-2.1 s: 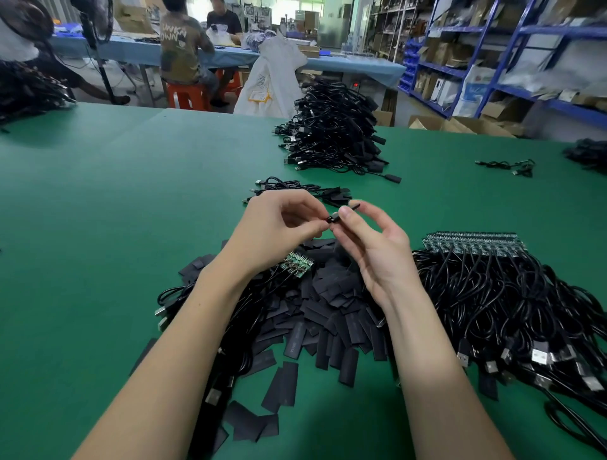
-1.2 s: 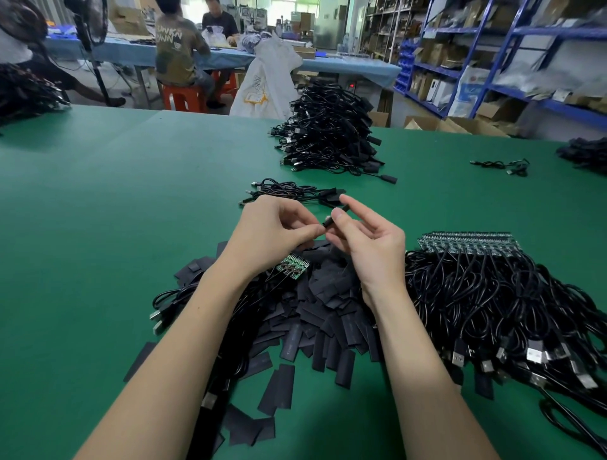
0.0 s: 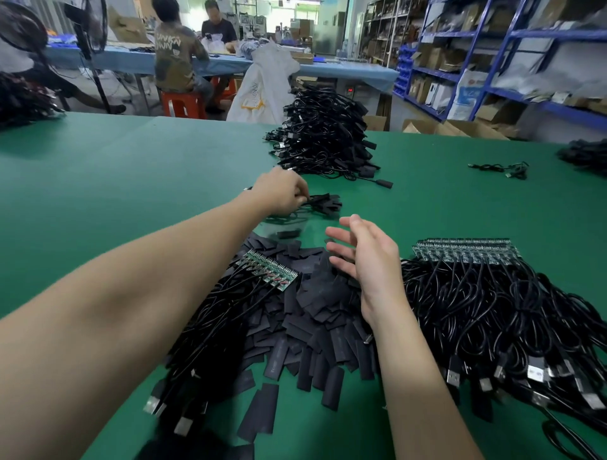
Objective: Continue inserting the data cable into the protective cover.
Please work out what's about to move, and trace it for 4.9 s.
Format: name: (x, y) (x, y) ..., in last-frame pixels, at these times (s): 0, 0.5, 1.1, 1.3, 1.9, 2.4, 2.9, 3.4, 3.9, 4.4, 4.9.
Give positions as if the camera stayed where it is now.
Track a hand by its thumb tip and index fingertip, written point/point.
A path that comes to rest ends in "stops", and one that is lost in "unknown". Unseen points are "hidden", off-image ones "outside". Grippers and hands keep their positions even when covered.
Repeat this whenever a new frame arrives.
black protective sleeve: (321, 202) (324, 219) stops
black USB cable: hidden hidden (267, 286) (267, 287) (264, 288) (256, 306) (241, 311) (240, 314) (239, 313) (242, 309) (259, 304)
black protective sleeve: hidden hidden hidden hidden hidden hidden hidden hidden (304, 258) (311, 262) (340, 233)
bunch of black cables joined by a green circuit board strip: (228, 308) (228, 308) (229, 314) (230, 316) (227, 317) (204, 321) stops
left hand: (306, 198)/(308, 196) (297, 240)/(297, 241) (292, 226)/(288, 251) (299, 221)/(274, 257) (297, 213)/(279, 260) (292, 228)/(287, 238) (277, 260)/(272, 260) (277, 259)/(272, 258) (279, 260)/(273, 260) (294, 260)/(289, 261) (310, 265)/(308, 265)
right hand: (355, 216)/(338, 220) (336, 223)/(319, 234) (281, 266)/(287, 263) (284, 253)/(289, 251) (279, 260)/(289, 260) (299, 240)/(306, 239) (292, 248)/(283, 233) (294, 252)/(290, 246) (308, 260)/(310, 259) (305, 274)/(314, 257) (331, 230)/(348, 222)

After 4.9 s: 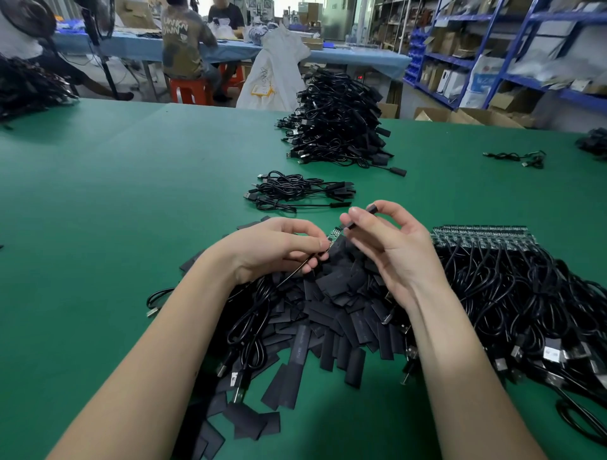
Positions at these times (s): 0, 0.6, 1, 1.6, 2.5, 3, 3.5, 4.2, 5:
black USB cable: (279, 285) (277, 284) (277, 282) (280, 278) (334, 224) (335, 224) (331, 221) (333, 223) (333, 218)
left hand: (329, 248)/(327, 248) (331, 249)/(329, 247) (326, 251)/(330, 251) (330, 242)/(332, 241) (334, 230)/(333, 226) (332, 231)/(329, 227) (329, 230)/(326, 221) (329, 228)/(328, 225) (333, 225)/(327, 218)
right hand: (352, 213)/(367, 206) (353, 215)/(360, 209) (351, 221)/(357, 212) (345, 221)/(353, 212) (344, 212)/(354, 211) (348, 210)/(356, 211) (347, 217)/(350, 204) stops

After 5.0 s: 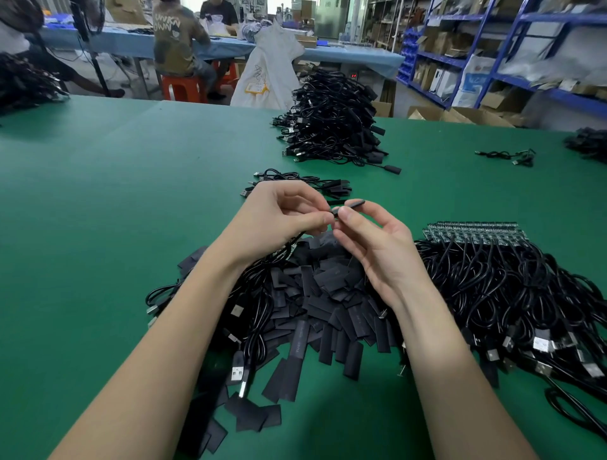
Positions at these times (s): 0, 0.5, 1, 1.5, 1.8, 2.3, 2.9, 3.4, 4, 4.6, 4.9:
black USB cable: (331, 214) (332, 214) (333, 215) (336, 221) (333, 222) (331, 216) (307, 182) (308, 187) (289, 185) hidden hidden
black protective sleeve: (349, 207) (343, 203) (345, 205) (356, 208) (354, 209) (352, 206) (345, 174) (337, 184) stops
bunch of black cables joined by a green circuit board strip: (250, 285) (250, 285) (250, 285) (250, 285) (250, 285) (250, 285) (250, 285) (250, 285) (244, 289) (245, 298) (247, 303)
left hand: (330, 222)/(325, 215) (333, 223)/(325, 216) (333, 222)/(326, 216) (331, 227)/(329, 228) (329, 231)/(326, 230) (326, 223)/(326, 225) (324, 156)/(325, 162) (314, 190)/(314, 188) (290, 213)/(269, 236) (302, 179)/(279, 228) (303, 174)/(288, 227)
right hand: (341, 210)/(345, 200) (344, 202)/(349, 182) (343, 206)/(350, 189) (356, 205)/(362, 196) (355, 207)/(361, 197) (357, 201)/(363, 193) (376, 206)/(364, 204) (366, 210)/(356, 207) (285, 247)/(291, 244) (287, 233)/(292, 233) (290, 232)/(295, 232)

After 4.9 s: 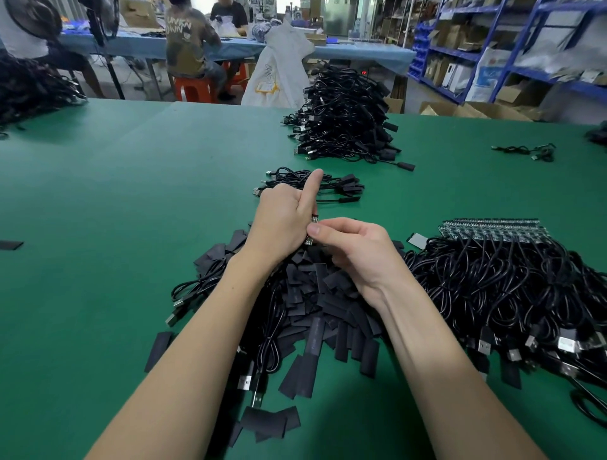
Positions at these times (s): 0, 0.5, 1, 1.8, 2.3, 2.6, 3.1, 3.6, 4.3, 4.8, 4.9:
black USB cable: (280, 283) (281, 283) (282, 281) (276, 282) (277, 295) stops
black protective sleeve: hidden hidden hidden (346, 251) (344, 231) (349, 217) (367, 210) (377, 205) (378, 196) stops
left hand: (317, 172)/(302, 225) (321, 174)/(313, 229) (319, 168)/(306, 228) (298, 199)/(302, 199) (324, 216)/(329, 215) (331, 219)/(337, 216) (334, 221)/(338, 220) (338, 224)/(341, 224) (342, 226)/(345, 224) (343, 230)/(349, 227) (342, 230)/(349, 228)
right hand: (305, 229)/(309, 229) (306, 235)/(317, 234) (315, 231)/(316, 228) (334, 253)/(323, 234) (349, 227)/(347, 228) (353, 214)/(356, 213) (368, 206)/(378, 211) (374, 198)/(379, 192) (380, 194)/(374, 188) (382, 199)/(372, 192) (381, 201)/(374, 191)

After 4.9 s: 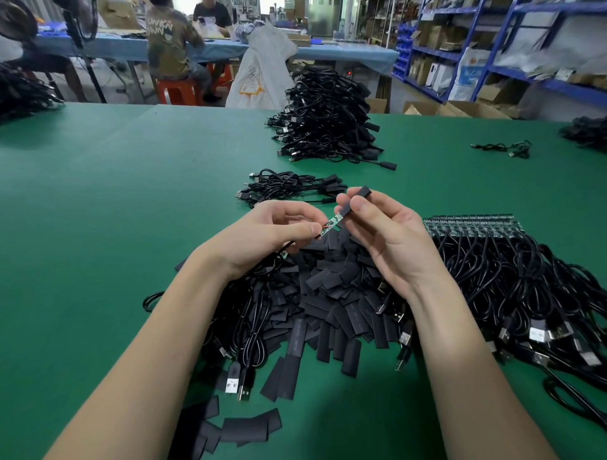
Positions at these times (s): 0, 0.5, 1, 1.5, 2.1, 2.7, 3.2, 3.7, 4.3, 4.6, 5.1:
black USB cable: (259, 296) (260, 296) (259, 298) (260, 298) (259, 298) (259, 295) (325, 218) (290, 188) (277, 180) (277, 180) hidden
black protective sleeve: (355, 200) (343, 206) (346, 206) (348, 205) (344, 205) (343, 205) (357, 204) (328, 176) (327, 183) stops
bunch of black cables joined by a green circuit board strip: (237, 295) (237, 295) (237, 295) (237, 295) (237, 295) (237, 295) (237, 295) (237, 295) (237, 295) (243, 297) (220, 306)
left hand: (321, 231)/(327, 228) (321, 224)/(326, 224) (324, 230)/(323, 220) (327, 224)/(326, 216) (329, 221)/(321, 213) (326, 223)/(323, 215) (317, 228)/(313, 233) (308, 171)/(307, 177) (297, 203)/(296, 210) (283, 218)/(270, 239) (302, 191)/(278, 235)
right hand: (356, 202)/(349, 192) (345, 207)/(337, 197) (346, 205)/(342, 198) (346, 203)/(342, 200) (341, 204)/(337, 202) (339, 202)/(346, 186) (354, 199)/(362, 189) (370, 194)/(356, 198) (340, 209)/(335, 210) (314, 229)/(313, 233) (281, 241)/(289, 237)

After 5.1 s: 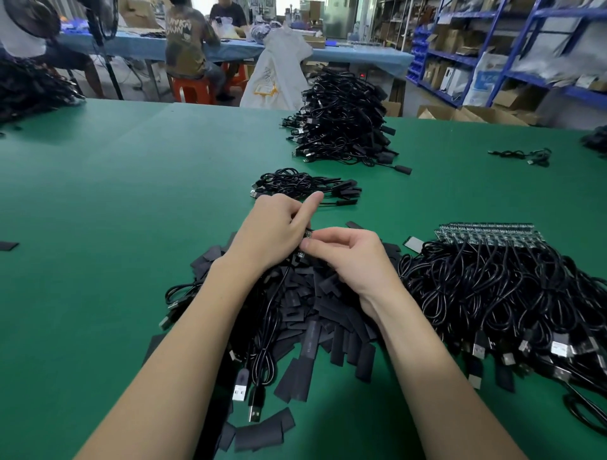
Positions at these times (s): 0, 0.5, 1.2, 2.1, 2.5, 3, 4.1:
black USB cable: (277, 294) (274, 295) (301, 256) (319, 234) (315, 243) (300, 246) (270, 252)
bunch of black cables joined by a green circuit board strip: (261, 308) (256, 309) (260, 306) (270, 307) (271, 303) (258, 293) (250, 306)
left hand: (320, 193)/(293, 236) (322, 184)/(299, 240) (299, 179)/(294, 235) (334, 221)/(324, 234) (295, 260)/(293, 261) (274, 247)/(270, 251) (246, 280)/(248, 267)
right hand: (298, 243)/(305, 239) (302, 244)/(316, 244) (314, 235)/(323, 231) (329, 218)/(327, 220) (341, 218)/(341, 218) (324, 231)/(324, 231) (294, 239)/(288, 244)

